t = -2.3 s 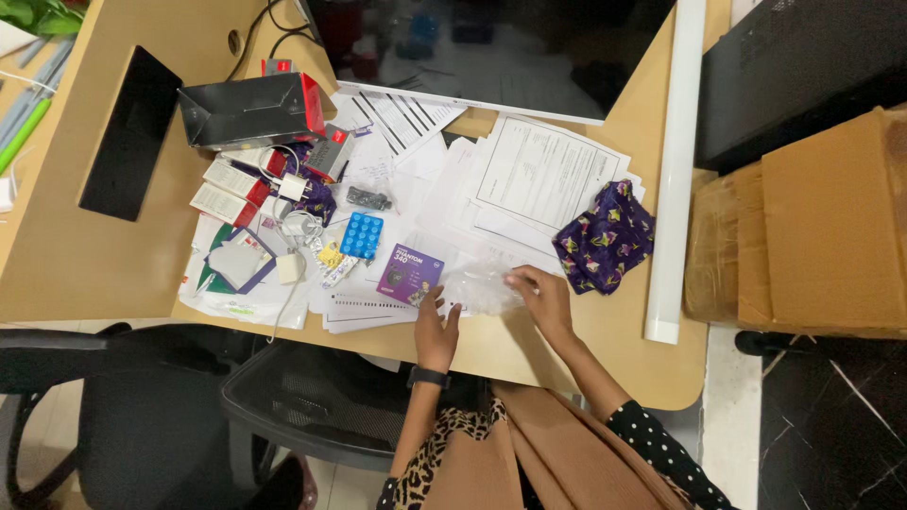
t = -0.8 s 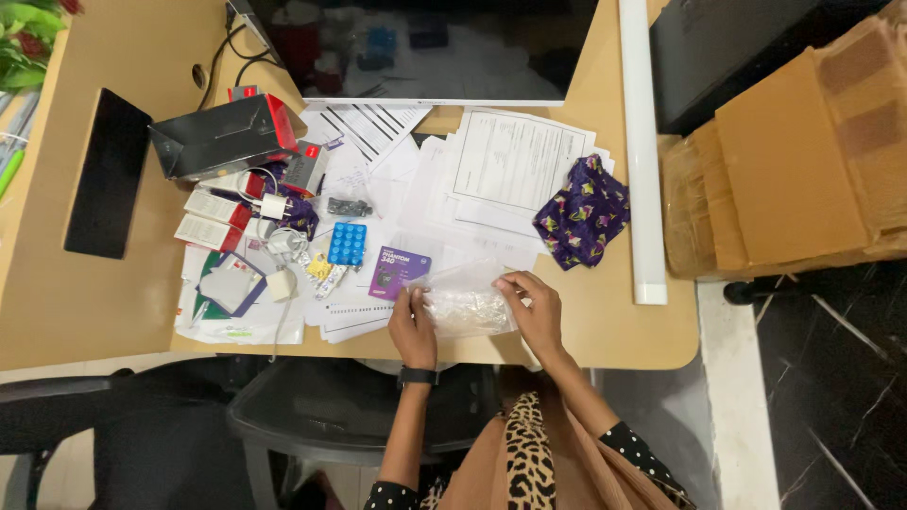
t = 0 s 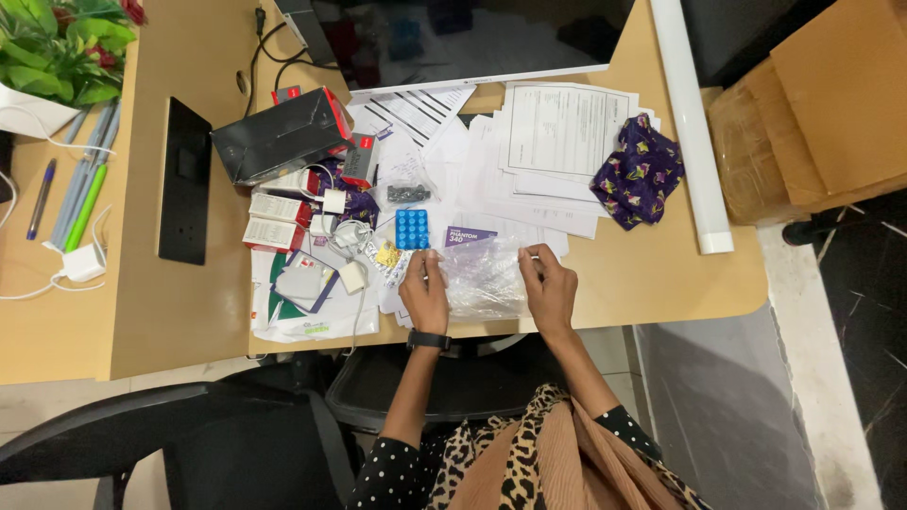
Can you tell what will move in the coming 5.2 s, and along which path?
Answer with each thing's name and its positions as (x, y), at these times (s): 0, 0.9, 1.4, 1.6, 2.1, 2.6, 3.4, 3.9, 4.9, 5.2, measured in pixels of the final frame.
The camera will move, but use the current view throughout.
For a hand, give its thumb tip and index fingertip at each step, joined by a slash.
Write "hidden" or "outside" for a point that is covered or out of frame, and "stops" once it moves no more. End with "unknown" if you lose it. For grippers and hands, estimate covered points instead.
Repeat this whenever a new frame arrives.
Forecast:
clear plastic bag: (482, 279) (616, 265) outside outside outside hidden hidden hidden hidden hidden
purple Phantom 340 box lid: (469, 244) (469, 244) (469, 244) (469, 244) (469, 244) (493, 254) (485, 262) stops
shallow gray and purple box tray: (305, 280) (305, 280) (305, 280) (305, 280) (305, 280) (305, 280) (305, 280) (305, 280) (319, 278) (327, 265)
yellow pill blister pack: (387, 255) (387, 255) (387, 255) (387, 255) (387, 255) (387, 255) (407, 264) (411, 253) (425, 259) (425, 259)
long silver blister strip: (395, 272) (395, 272) (395, 272) (395, 272) (395, 272) (395, 272) (410, 272) (416, 272) (439, 270) (439, 270)
left hand: (432, 252)/(440, 261) (552, 228)/(552, 227) (792, 192)/(785, 177) (816, 194)/(807, 177) (723, 202)/(708, 191) (505, 239)/(498, 230) (351, 275)/(351, 266) (339, 273)/(334, 265) (337, 300)/(333, 292) (348, 293)/(345, 287)
right hand: (521, 252)/(525, 261) (656, 250)/(650, 258) outside outside outside (548, 242)/(542, 230) (375, 285)/(370, 273) (397, 279)/(397, 265) (413, 303)/(408, 285) (458, 290)/(468, 237)

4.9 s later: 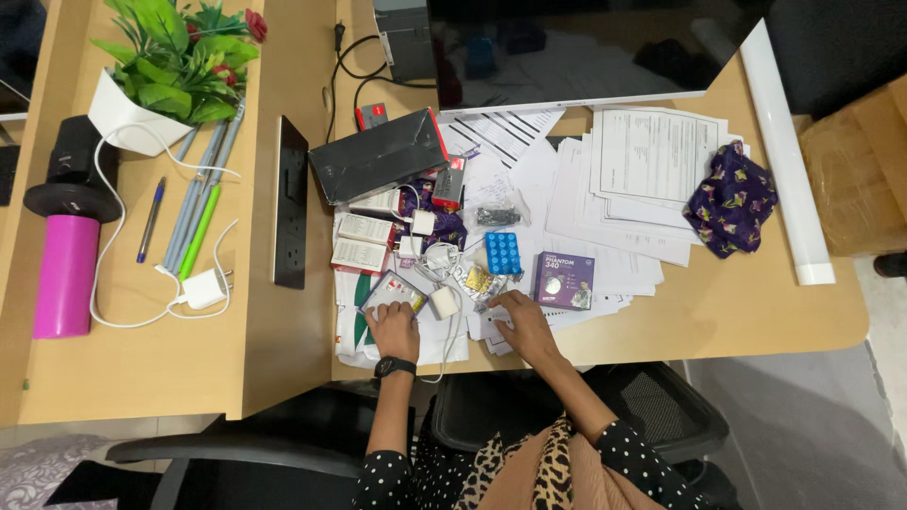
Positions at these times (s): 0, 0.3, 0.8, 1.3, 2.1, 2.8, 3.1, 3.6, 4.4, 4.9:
purple Phantom 340 box lid: (564, 280) (562, 281) (582, 262) (616, 251) stops
shallow gray and purple box tray: (394, 297) (412, 285) (530, 307) (564, 315) (568, 317) (569, 308) (556, 301) stops
blue blister pack: (502, 252) (502, 252) (502, 252) (502, 252) (514, 247) (577, 275) (581, 294) (565, 305) stops
left hand: (412, 320)/(409, 312) (432, 314)/(430, 308) (529, 335)/(533, 333) (523, 282)/(518, 270) (500, 269)/(503, 265) (549, 301)/(553, 296) (557, 326)/(561, 320) (542, 321)/(543, 304) (549, 331)/(545, 295) (547, 327)/(544, 294)
right hand: (497, 324)/(492, 306) (538, 311)/(552, 257) (591, 291)/(603, 234) (578, 307)/(586, 282) (592, 307)/(599, 297) (599, 291)/(597, 284) (587, 303)/(590, 291) (573, 312)/(578, 305) (576, 320)/(578, 291) (574, 315)/(564, 287)

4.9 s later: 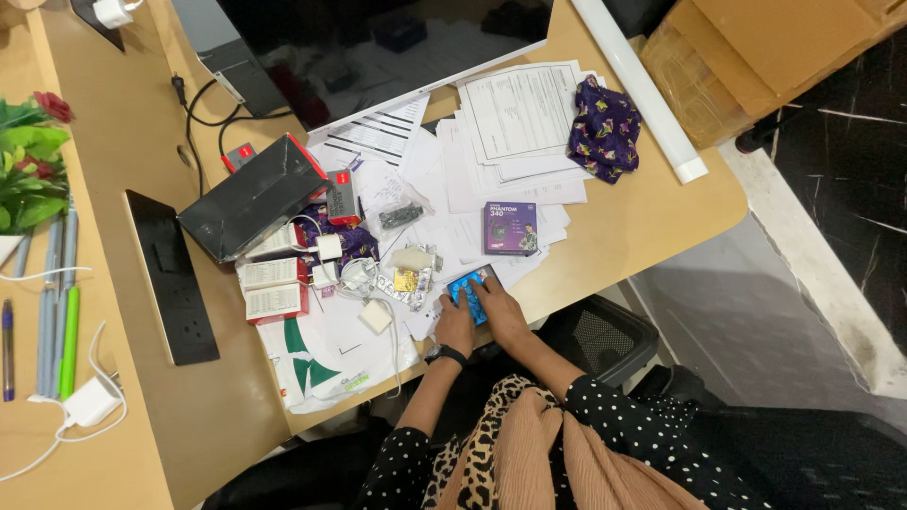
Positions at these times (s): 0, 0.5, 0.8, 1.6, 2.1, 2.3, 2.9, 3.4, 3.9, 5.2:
blue blister pack: (469, 296) (469, 298) (468, 297) (465, 285) (465, 278) (464, 273) (463, 266) (459, 269) (460, 279) (472, 273)
white gauze roll: (412, 258) (412, 258) (412, 258) (412, 258) (412, 258) (412, 258) (422, 258) (424, 262) (418, 269) (491, 271)
left hand: (471, 320)/(459, 288) (465, 318)/(458, 287) (464, 318)/(459, 285) (454, 312)/(458, 271) (452, 290)/(439, 260) (433, 271)/(424, 246) (410, 254)/(410, 237) (411, 276)/(416, 256) (406, 278)/(412, 260) (488, 273)/(481, 274)
right hand: (487, 305)/(471, 279) (485, 302)/(471, 277) (487, 306)/(472, 283) (479, 297)/(471, 277) (478, 298)/(470, 275) (476, 296)/(469, 274) (478, 294)/(471, 271) (475, 295)/(468, 273) (482, 296)/(475, 273) (502, 292)/(499, 270)

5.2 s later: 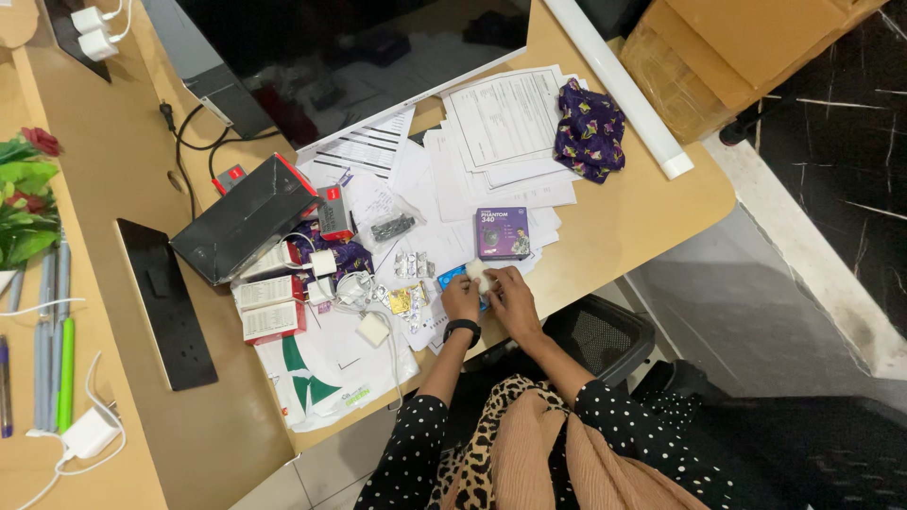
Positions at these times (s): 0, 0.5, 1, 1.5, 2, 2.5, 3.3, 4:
left hand: (478, 276)/(470, 277) (467, 286)/(461, 271) (470, 287)/(468, 264) (470, 283)/(469, 266) (470, 279)/(470, 272) (469, 281)/(470, 275) (406, 302)/(386, 280) (396, 298)/(393, 295)
right hand: (490, 294)/(486, 272) (500, 279)/(500, 259) (487, 293)/(481, 268) (490, 297)/(477, 269) (480, 286)/(474, 273) (479, 291)/(477, 280) (463, 309)/(452, 294) (464, 310)/(454, 295)

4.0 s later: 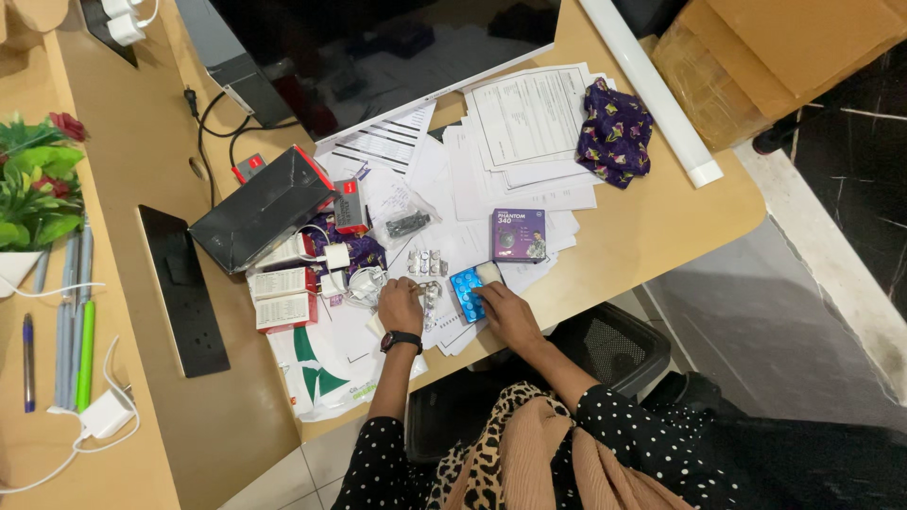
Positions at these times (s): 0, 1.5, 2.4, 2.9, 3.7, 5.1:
yellow pill blister pack: (424, 290) (486, 293) (481, 303) stops
left hand: (415, 291)/(413, 288) (472, 300)/(473, 291) (464, 306)/(466, 295) (467, 306)/(467, 299) (474, 314)/(467, 304) (441, 289)/(449, 271)
right hand: (483, 306)/(474, 290) (495, 282)/(491, 277) (497, 300)/(494, 276) (493, 300)/(491, 288) stops

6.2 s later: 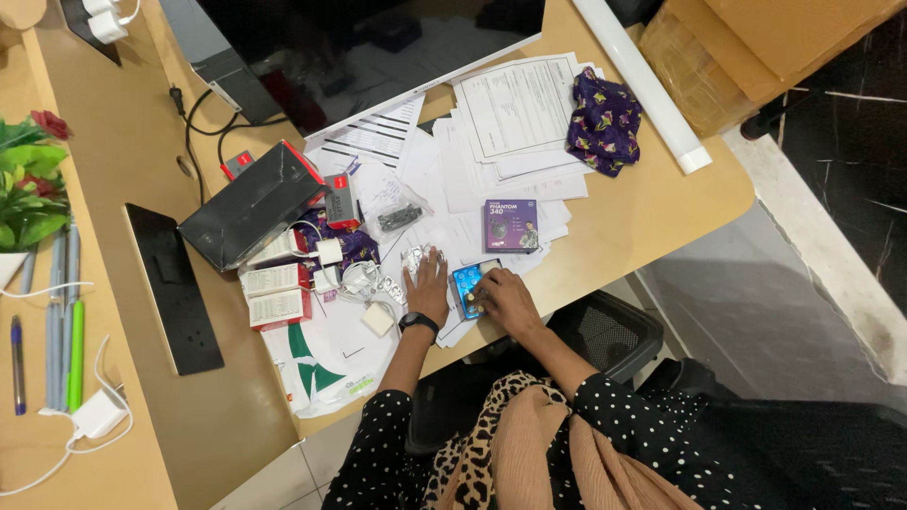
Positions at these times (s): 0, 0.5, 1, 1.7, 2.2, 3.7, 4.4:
crumpled silver blister pack: (418, 258) (428, 262) (440, 267) (485, 297) (472, 291) (484, 294) (481, 294)
left hand: (436, 295)/(443, 259) (433, 271)/(428, 237) (441, 277)/(435, 255) (477, 300)/(468, 278) (459, 295)/(457, 282) (464, 307)/(480, 278) (472, 302)/(475, 282)
right hand: (484, 305)/(477, 292) (485, 303)/(480, 287) (482, 296)/(486, 279) (485, 285)/(487, 272) (477, 302)/(479, 274) (495, 281)/(495, 266) (491, 287)/(489, 274)

